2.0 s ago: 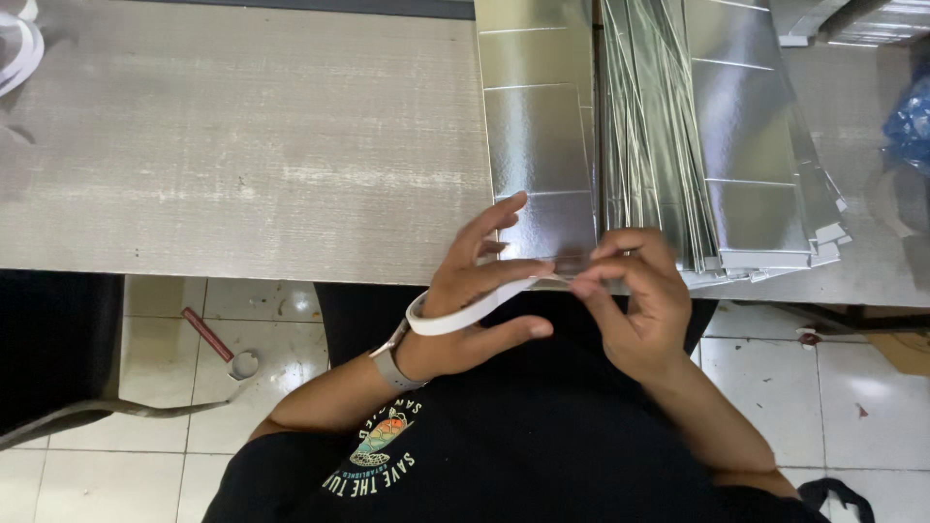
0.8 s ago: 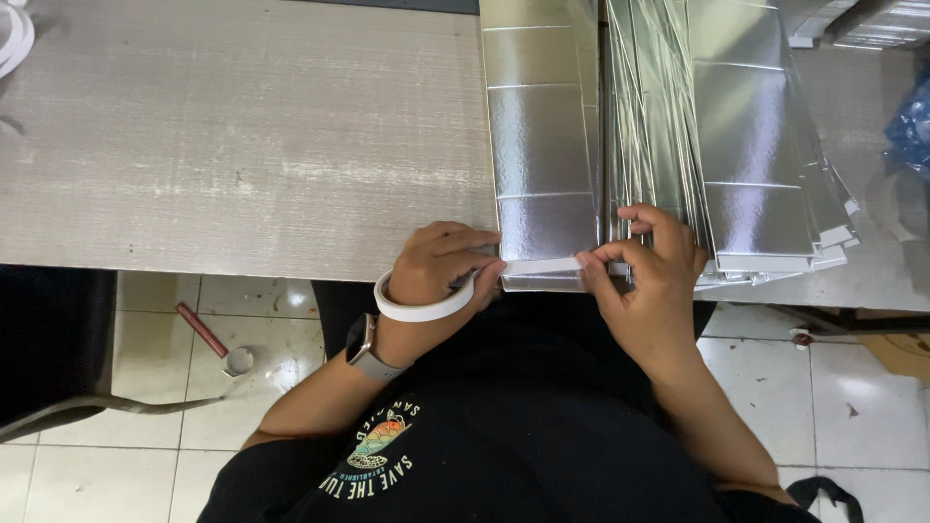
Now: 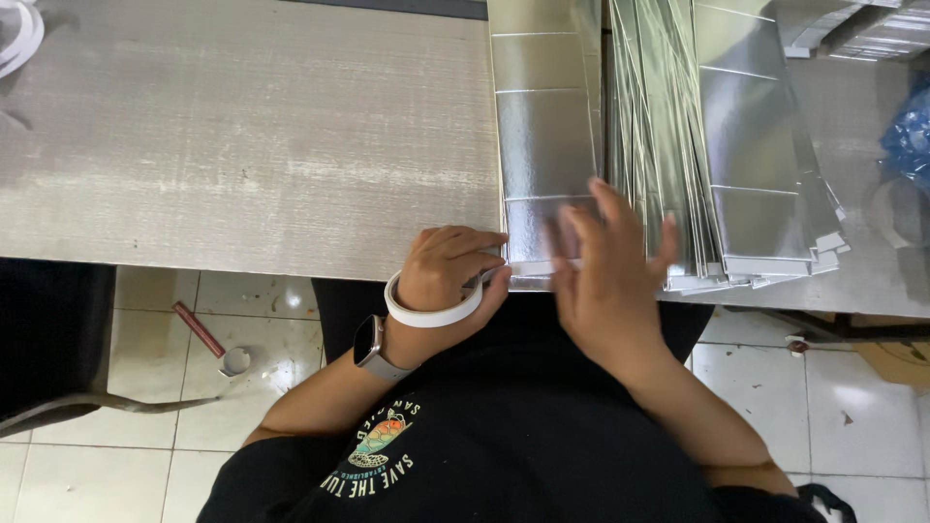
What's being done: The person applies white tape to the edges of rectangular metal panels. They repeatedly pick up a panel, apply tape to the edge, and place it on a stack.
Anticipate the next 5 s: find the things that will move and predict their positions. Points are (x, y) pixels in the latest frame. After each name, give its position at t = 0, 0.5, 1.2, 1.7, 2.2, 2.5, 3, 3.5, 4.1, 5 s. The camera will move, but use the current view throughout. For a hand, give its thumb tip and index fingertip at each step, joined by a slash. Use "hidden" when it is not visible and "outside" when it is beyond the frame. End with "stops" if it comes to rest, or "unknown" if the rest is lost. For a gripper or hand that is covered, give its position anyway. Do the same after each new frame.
white tape roll: (433, 298) (426, 303) (405, 331) (437, 312) (424, 315) (439, 306) (443, 306) (445, 310) (456, 318) (447, 282)
silver creased panel: (546, 125) (548, 125) (569, 89) (768, 106) stops
silver creased panel: hidden hidden (535, 179) (535, 179) (636, 143) (658, 128) (562, 120) (555, 132) (555, 125) (554, 121)
left hand: (510, 269)/(503, 272) (496, 266)/(488, 274) (492, 284)/(483, 291) (525, 292)/(520, 269) (523, 287)/(494, 253) (525, 279)/(503, 249) (531, 277)/(499, 242) (527, 279)/(514, 249) (554, 316)/(550, 279) (522, 257)/(519, 258)
right hand: (561, 256)/(569, 211) (514, 261)/(507, 195) (617, 285)/(599, 275) (731, 274)/(712, 227) (665, 272)/(757, 231) (705, 282)/(734, 267) (599, 270)/(657, 212) (572, 280)/(595, 234) (554, 286)/(565, 282) (596, 244)/(615, 269)

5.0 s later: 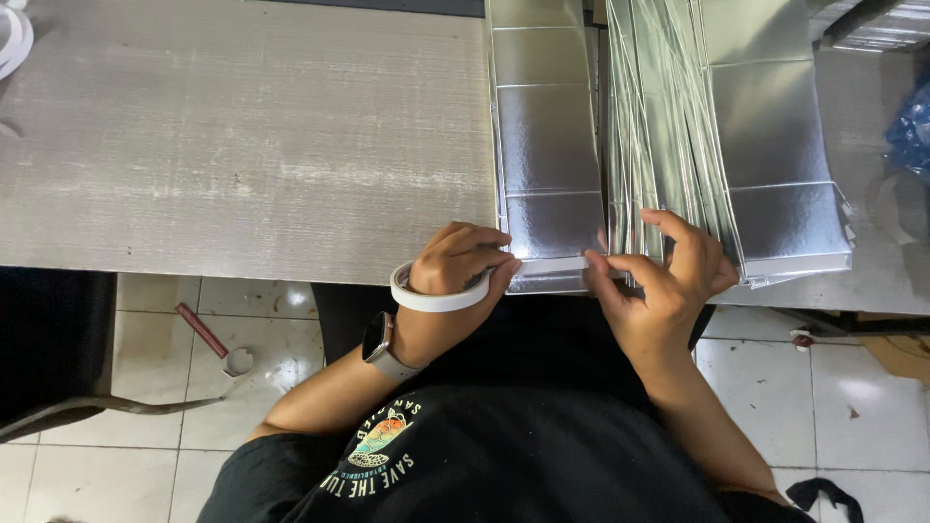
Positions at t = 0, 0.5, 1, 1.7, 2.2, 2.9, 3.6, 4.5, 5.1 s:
white tape roll: (440, 286) (441, 287) (444, 287) (433, 290) (393, 333) (453, 305) (423, 307) (450, 310) (420, 301)
silver creased panel: (766, 105) (766, 105) (766, 105) (766, 105) (766, 105) (802, 107) (837, 105) hidden hidden
silver creased panel: (546, 121) (547, 120) (548, 119) (547, 119) (541, 121) (541, 121) (538, 124) (807, 89) (807, 89)
fanned stack of silver panels: (697, 145) (697, 145) (697, 145) (697, 145) (697, 145) (727, 133) (744, 145) stops
left hand: (516, 259)/(513, 261) (515, 259)/(512, 261) (516, 260)/(511, 260) (501, 262)/(488, 264) (481, 299)/(471, 302) (538, 294)/(530, 282) (500, 270)/(486, 252) (536, 289)/(536, 272) (496, 266)/(484, 237)
right hand: (592, 245)/(611, 271) (588, 245)/(610, 272) (605, 246)/(644, 276) (518, 256)/(495, 192) (602, 217)/(581, 208) (650, 239)/(631, 211) (559, 299)/(540, 276) (702, 249)/(695, 244) (542, 279)/(547, 244)

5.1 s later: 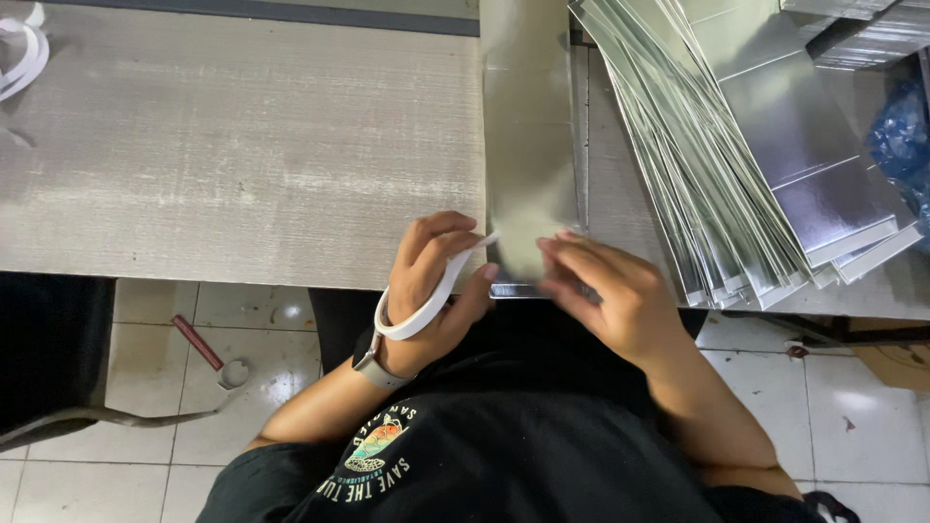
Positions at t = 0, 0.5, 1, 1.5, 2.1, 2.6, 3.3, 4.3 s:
white tape roll: (418, 301) (437, 295) (440, 300) (458, 303) (430, 283) (433, 286) (434, 292) (372, 342)
left hand: (491, 268)/(480, 239) (524, 280)/(496, 226) (528, 286)/(507, 241) (553, 337)/(550, 263) (503, 265)/(498, 266) (503, 265)/(500, 266) (504, 266)/(497, 267) (443, 276)/(435, 288)
right hand: (536, 281)/(540, 247) (554, 306)/(589, 229) (542, 285)/(577, 218) (571, 280)/(579, 284) (576, 260)/(597, 278) (572, 260)/(592, 277) (573, 260)/(583, 226) (495, 264)/(505, 198)

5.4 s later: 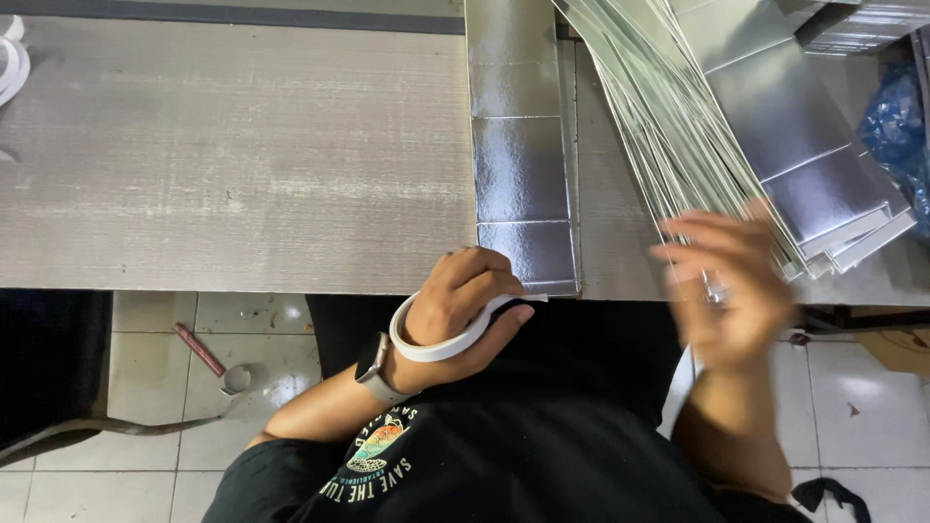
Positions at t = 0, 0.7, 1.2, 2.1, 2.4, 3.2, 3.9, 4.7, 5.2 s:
white tape roll: (440, 324) (402, 318) (415, 305) (445, 316) (425, 300) (419, 294) (426, 298) (368, 335) (401, 333)
silver creased panel: (520, 151) (516, 151) (512, 136) (514, 132) (514, 132) (513, 131) (513, 131) (510, 140) (754, 76)
left hand: (527, 305)/(523, 293) (477, 275)/(468, 259) (502, 276)/(473, 242) (537, 314)/(532, 277) (509, 292)/(500, 266) (490, 266)/(489, 266) (490, 276)/(488, 268) (446, 291)/(444, 294) (476, 299)/(477, 305)
right hand: (679, 259)/(663, 266) (516, 297)/(523, 261) (576, 273)/(594, 224) (547, 282)/(557, 281) (593, 248)/(599, 264) (560, 252)/(584, 264) (513, 259)/(512, 211) (469, 322)/(489, 219) (780, 216)/(753, 207)

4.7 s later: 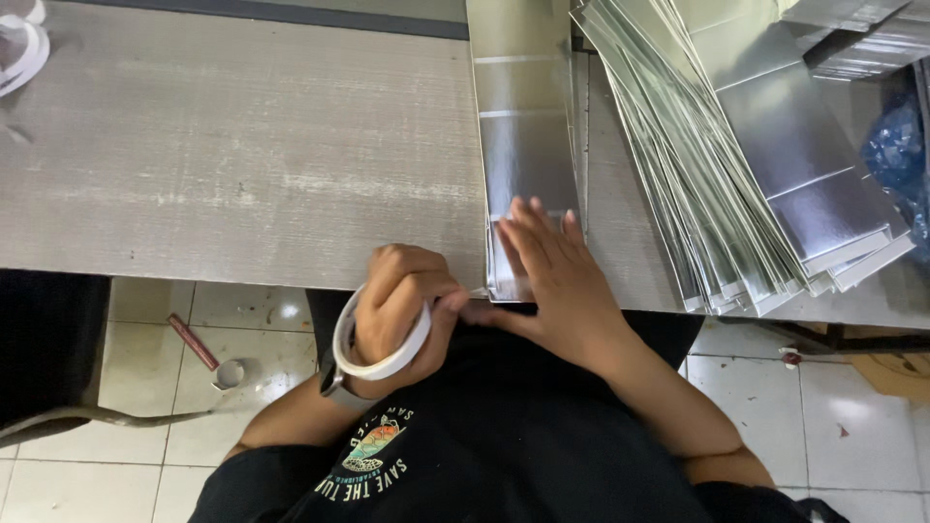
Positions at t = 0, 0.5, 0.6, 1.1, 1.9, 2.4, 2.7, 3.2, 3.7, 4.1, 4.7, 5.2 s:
white tape roll: (382, 331) (414, 331) (421, 329) (462, 319) (397, 303) (402, 304) (414, 300) (427, 298) (428, 300) (429, 302) (452, 308) (430, 288)
silver creased panel: (526, 145) (769, 94) (775, 121) stops
silver creased panel: hidden (532, 162) (532, 162) (532, 162) (530, 161) (530, 158) (603, 114) (536, 141) (547, 137) (537, 134) stops
left hand: (462, 291)/(458, 294) (491, 300)/(490, 306) (503, 304)/(498, 301) (552, 327)/(552, 300) (472, 271)/(462, 245) (478, 269)/(471, 244) (490, 272)/(474, 240) (510, 277)/(492, 235) (507, 281)/(497, 244) (509, 282)/(499, 248) (540, 314)/(540, 275) (502, 271)/(497, 264)
right hand: (476, 324)/(500, 223) (789, 232)/(762, 222) (815, 261)/(776, 228) (558, 308)/(565, 308) (541, 285)/(543, 258) (523, 300)/(522, 269) (636, 269)/(712, 243) (572, 291)/(564, 258) (576, 278)/(562, 245) (585, 273)/(557, 243) (560, 284)/(566, 287) (573, 261)/(595, 277)

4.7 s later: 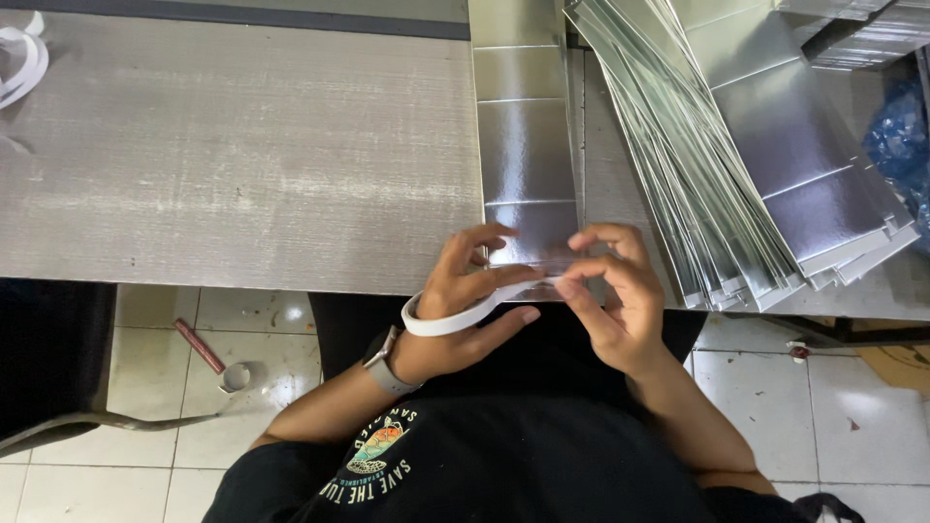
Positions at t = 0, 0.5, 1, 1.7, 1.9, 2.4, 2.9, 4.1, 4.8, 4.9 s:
white tape roll: (450, 307) (428, 287) (427, 283) (432, 291) (433, 293) (407, 316) (393, 326) (407, 314) (431, 298) (432, 298)
silver creased panel: (525, 135) (526, 133) (525, 134) (523, 136) (524, 134) (521, 133) (545, 145) (770, 99) stops
silver creased panel: hidden hidden hidden hidden hidden hidden (501, 224) (527, 150) (538, 138) (540, 136)
left hand: (538, 312)/(537, 272) (500, 269)/(495, 262) (496, 264)/(492, 264) (496, 266)/(489, 266) (493, 271)/(490, 265) (480, 284)/(467, 296) (478, 309)/(473, 305) (482, 287)/(479, 287) (513, 285)/(489, 249) (514, 284)/(489, 248)
right hand: (559, 281)/(565, 283) (572, 257)/(594, 273) (566, 255)/(586, 271) (570, 259)/(597, 239) (515, 262)/(501, 200) (493, 263)/(477, 198) (583, 278)/(562, 283) (533, 275)/(525, 250) (547, 287)/(579, 218) (541, 281)/(562, 221)

